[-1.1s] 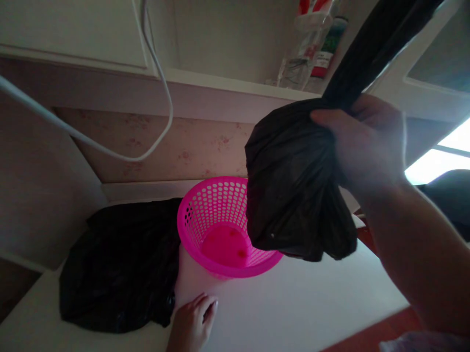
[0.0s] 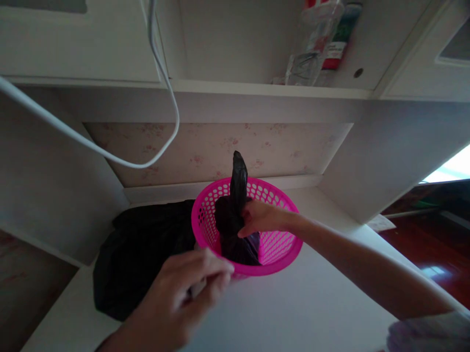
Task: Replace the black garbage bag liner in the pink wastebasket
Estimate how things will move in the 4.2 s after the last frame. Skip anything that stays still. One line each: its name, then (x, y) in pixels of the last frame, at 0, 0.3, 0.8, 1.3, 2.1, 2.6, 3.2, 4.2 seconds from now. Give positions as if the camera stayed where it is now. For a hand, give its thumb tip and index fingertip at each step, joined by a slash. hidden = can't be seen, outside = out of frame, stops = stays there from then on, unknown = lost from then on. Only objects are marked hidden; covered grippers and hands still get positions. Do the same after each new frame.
black garbage bag with trash: (236, 227) (241, 230) (237, 227) (239, 230) (241, 227) (242, 223) (244, 224) (244, 242)
left hand: (224, 278)/(231, 279) (237, 222)/(239, 216) (230, 222)/(231, 213) (231, 225)/(230, 225) (236, 225)/(229, 223) (225, 220)/(226, 222) (233, 232)/(220, 231) (201, 225)/(209, 212)
right hand: (240, 233)/(235, 226) (241, 222)/(239, 218) (248, 217)/(235, 215) (249, 215)/(241, 216) (249, 203)/(238, 197) (266, 198)/(258, 196) (277, 208)/(267, 203) (304, 186)/(297, 186)

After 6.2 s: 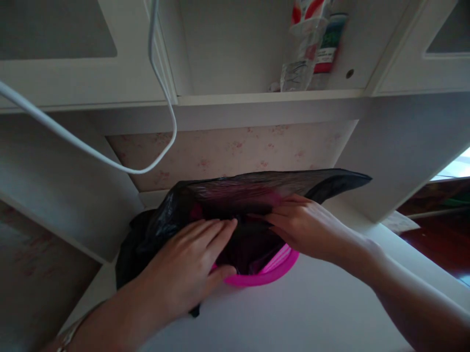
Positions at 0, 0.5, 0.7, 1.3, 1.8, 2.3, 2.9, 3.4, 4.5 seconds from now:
black garbage bag with trash: (242, 220) (245, 234) (246, 239) (249, 255) (246, 252) (247, 232) (249, 232) (254, 258) (257, 250)
pink perforated wastebasket: (248, 244) (248, 244) (248, 244) (248, 244) (248, 244) (248, 244) (248, 244) (250, 247) (263, 254)

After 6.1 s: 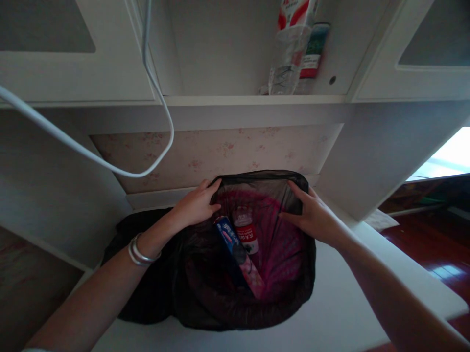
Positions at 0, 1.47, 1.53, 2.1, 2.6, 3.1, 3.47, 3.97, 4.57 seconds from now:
black garbage bag with trash: (245, 251) (248, 261) (248, 261) (246, 261) (248, 267) (247, 266) (247, 266) (244, 267) (231, 253)
pink perforated wastebasket: (246, 258) (249, 263) (249, 263) (247, 263) (248, 268) (247, 268) (248, 268) (244, 267) (231, 253)
left hand: (220, 204)/(222, 179) (187, 250)/(195, 248) (187, 255)/(193, 251) (169, 279)/(179, 265) (198, 306)/(188, 280) (201, 317)/(199, 300) unknown
right hand: (279, 210)/(285, 180) (302, 239)/(289, 233) (306, 246)/(295, 233) (298, 267)/(296, 249) (296, 278)/(292, 254) (298, 281)/(290, 270) (282, 310)/(275, 295) (280, 298)/(269, 283) (260, 304)/(252, 298)

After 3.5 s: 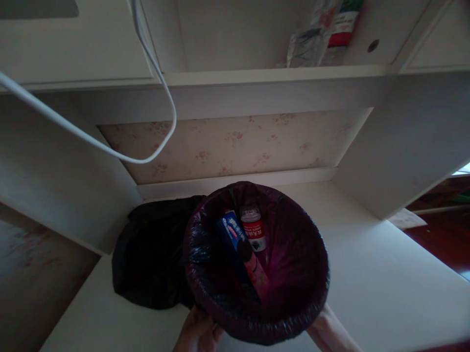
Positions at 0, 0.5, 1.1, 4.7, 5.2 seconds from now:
black garbage bag with trash: (256, 262) (252, 263) (238, 248) (247, 254) (244, 267)
pink perforated wastebasket: (256, 264) (251, 263) (237, 248) (246, 255) (239, 256)
right hand: (292, 312)/(285, 295) (291, 300)/(279, 282) (269, 304)/(260, 296) (305, 278)/(304, 261) (322, 300)/(321, 241)

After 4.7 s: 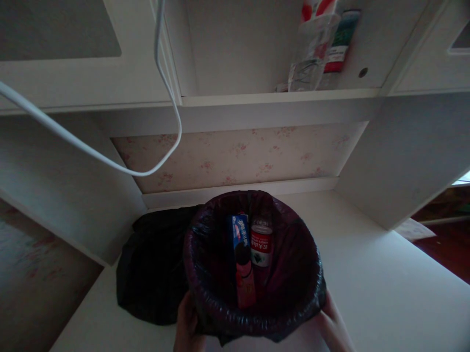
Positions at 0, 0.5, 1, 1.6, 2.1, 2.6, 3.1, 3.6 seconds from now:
black garbage bag with trash: (253, 266) (254, 278) (254, 251) (249, 247) (246, 240) (244, 236) (249, 238) (250, 248)
left hand: (210, 313)/(196, 288) (179, 328)/(169, 279) (186, 229)/(192, 226) (177, 226)/(181, 230) (193, 203)/(188, 188) (136, 212)/(130, 206) (167, 221)/(161, 215) (141, 234)/(153, 205)
right hand: (314, 291)/(311, 273) (334, 312)/(328, 251) (303, 212)/(295, 204) (294, 212)/(287, 208) (281, 193)/(282, 181) (342, 188)/(341, 176) (331, 224)/(340, 212) (362, 231)/(333, 184)

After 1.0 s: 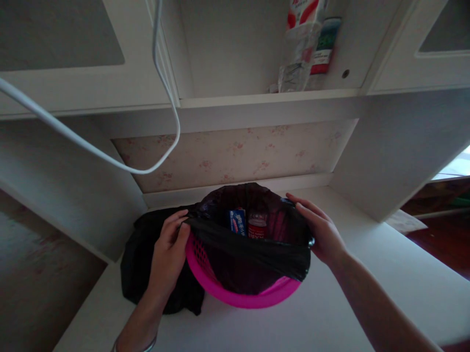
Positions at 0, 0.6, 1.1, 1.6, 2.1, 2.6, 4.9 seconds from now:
black garbage bag with trash: (250, 240) (246, 237) (243, 231) (240, 224) (245, 228) (244, 234) hidden
pink perforated wastebasket: (246, 252) (246, 252) (246, 252) (246, 252) (246, 252) (246, 252) (244, 240)
left hand: (186, 221)/(192, 219) (178, 220)/(181, 224) (192, 198)/(187, 184) (140, 206)/(134, 200) (168, 214)/(163, 209) (146, 223)/(156, 199) (203, 262)/(205, 261)
right hand: (294, 203)/(287, 197) (286, 204)/(281, 201) (275, 187)/(275, 176) (329, 180)/(328, 170) (320, 213)/(328, 202) (343, 216)/(321, 177) unknown

